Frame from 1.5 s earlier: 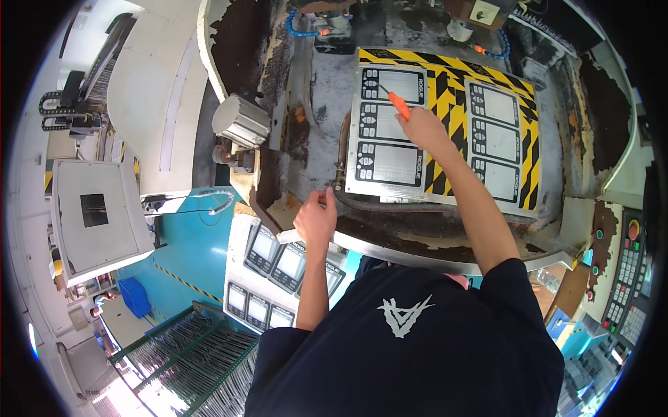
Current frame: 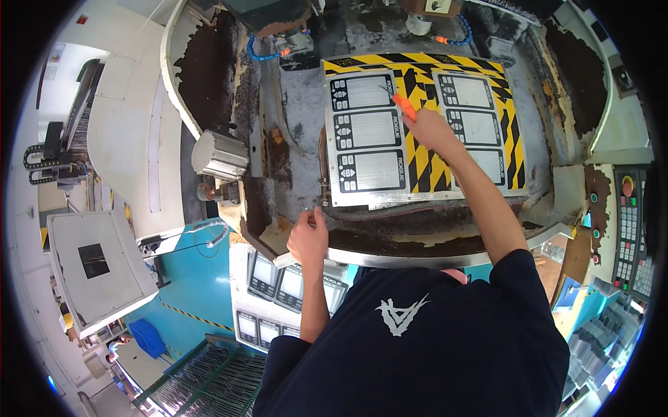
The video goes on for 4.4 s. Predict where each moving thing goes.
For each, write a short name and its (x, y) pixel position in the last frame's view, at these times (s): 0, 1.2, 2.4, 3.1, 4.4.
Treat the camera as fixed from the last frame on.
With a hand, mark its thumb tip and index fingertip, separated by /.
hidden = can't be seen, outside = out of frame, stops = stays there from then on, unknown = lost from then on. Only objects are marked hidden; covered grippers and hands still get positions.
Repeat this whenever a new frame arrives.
orange air blow gun: (405, 107) (426, 194) (496, 233) (487, 230) (485, 203)
left hand: (318, 209)/(315, 217) (344, 192)/(338, 187) (377, 151)/(371, 133) unknown
right hand: (405, 115)/(422, 125) (427, 206)/(446, 211) (490, 248)/(500, 258) (488, 245)/(498, 253) (481, 219)/(493, 229)

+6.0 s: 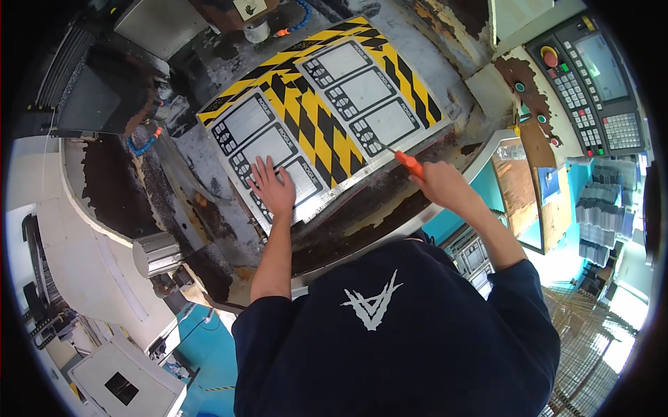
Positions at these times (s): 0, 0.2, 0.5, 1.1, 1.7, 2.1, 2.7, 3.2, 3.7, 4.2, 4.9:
orange air blow gun: (409, 163) (413, 161) (434, 162) (383, 130) (384, 109) (394, 111) (421, 119) (405, 125) (418, 89) (389, 92) (361, 110)
right hand: (414, 172)/(430, 174) (418, 175)/(434, 177) (434, 177)/(449, 182) (384, 143)/(401, 145) (385, 117)/(402, 127) (394, 130)/(412, 137) (422, 132)/(439, 144) (411, 137)/(428, 145) (419, 101)/(436, 113) (385, 104)/(401, 114) (364, 122)/(380, 125)

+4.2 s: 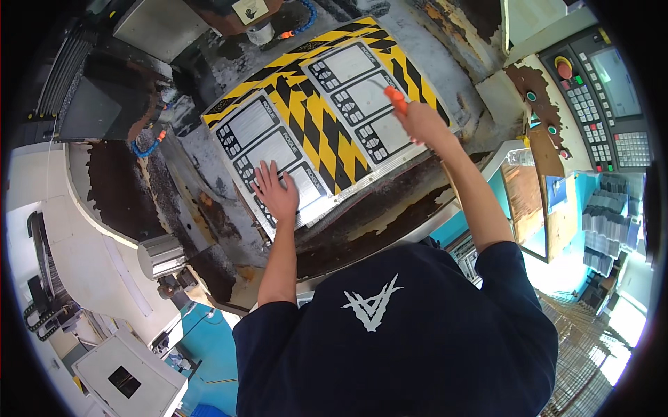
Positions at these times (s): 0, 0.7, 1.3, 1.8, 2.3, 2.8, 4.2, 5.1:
orange air blow gun: (397, 100) (368, 117) (351, 102) (366, 100) (361, 78) (363, 68) (402, 67) (407, 92)
right hand: (392, 112)/(408, 123) (370, 130)/(386, 133) (353, 114)/(370, 117) (364, 112)/(381, 118) (358, 92)/(376, 99) (360, 81)/(378, 89) (401, 84)/(414, 88) (405, 108)/(418, 110)

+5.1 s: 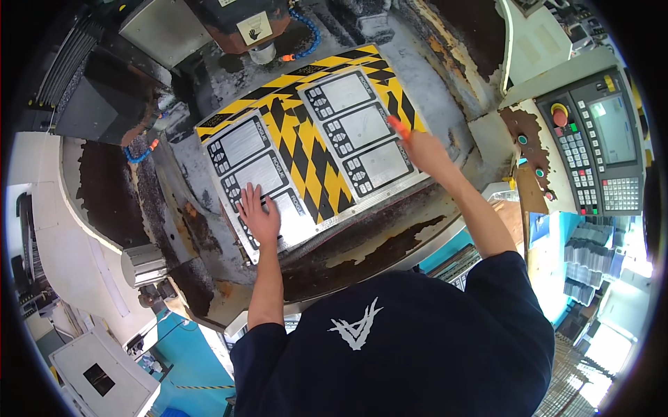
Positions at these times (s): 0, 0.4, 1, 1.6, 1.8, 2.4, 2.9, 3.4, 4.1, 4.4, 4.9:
orange air blow gun: (400, 128) (355, 122) (395, 113) (318, 157) (324, 141) (317, 139) (298, 156) (328, 162) (351, 214) (345, 228) (318, 169)
right hand: (396, 144)/(408, 146) (357, 133)/(373, 135) (392, 126)/(406, 134) (321, 170)/(341, 171) (325, 156)/(343, 161) (317, 155)/(334, 161) (302, 171)/(321, 170) (334, 176)/(351, 180) (361, 222)/(378, 211) (357, 237)/(371, 224) (327, 181)/(341, 175)

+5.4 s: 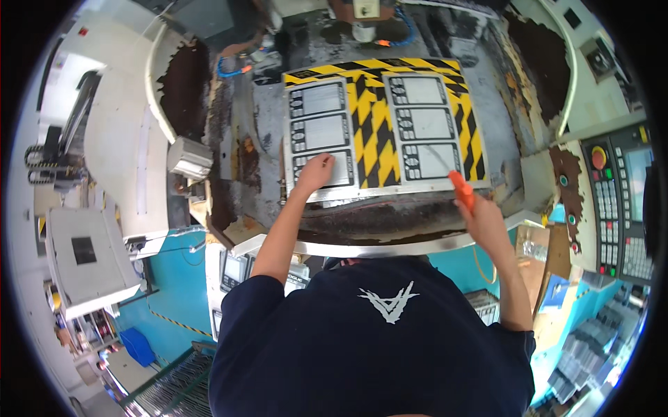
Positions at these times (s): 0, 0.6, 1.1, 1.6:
orange air blow gun: (461, 189) (487, 234) (463, 150) (529, 220)
left hand: (333, 158)/(331, 160) (389, 169)/(392, 174) (402, 175)/(402, 177) (391, 193)/(397, 189)
right hand: (454, 209)/(464, 214) (480, 246)/(489, 256) (460, 164)/(469, 171) (519, 219)/(522, 211)

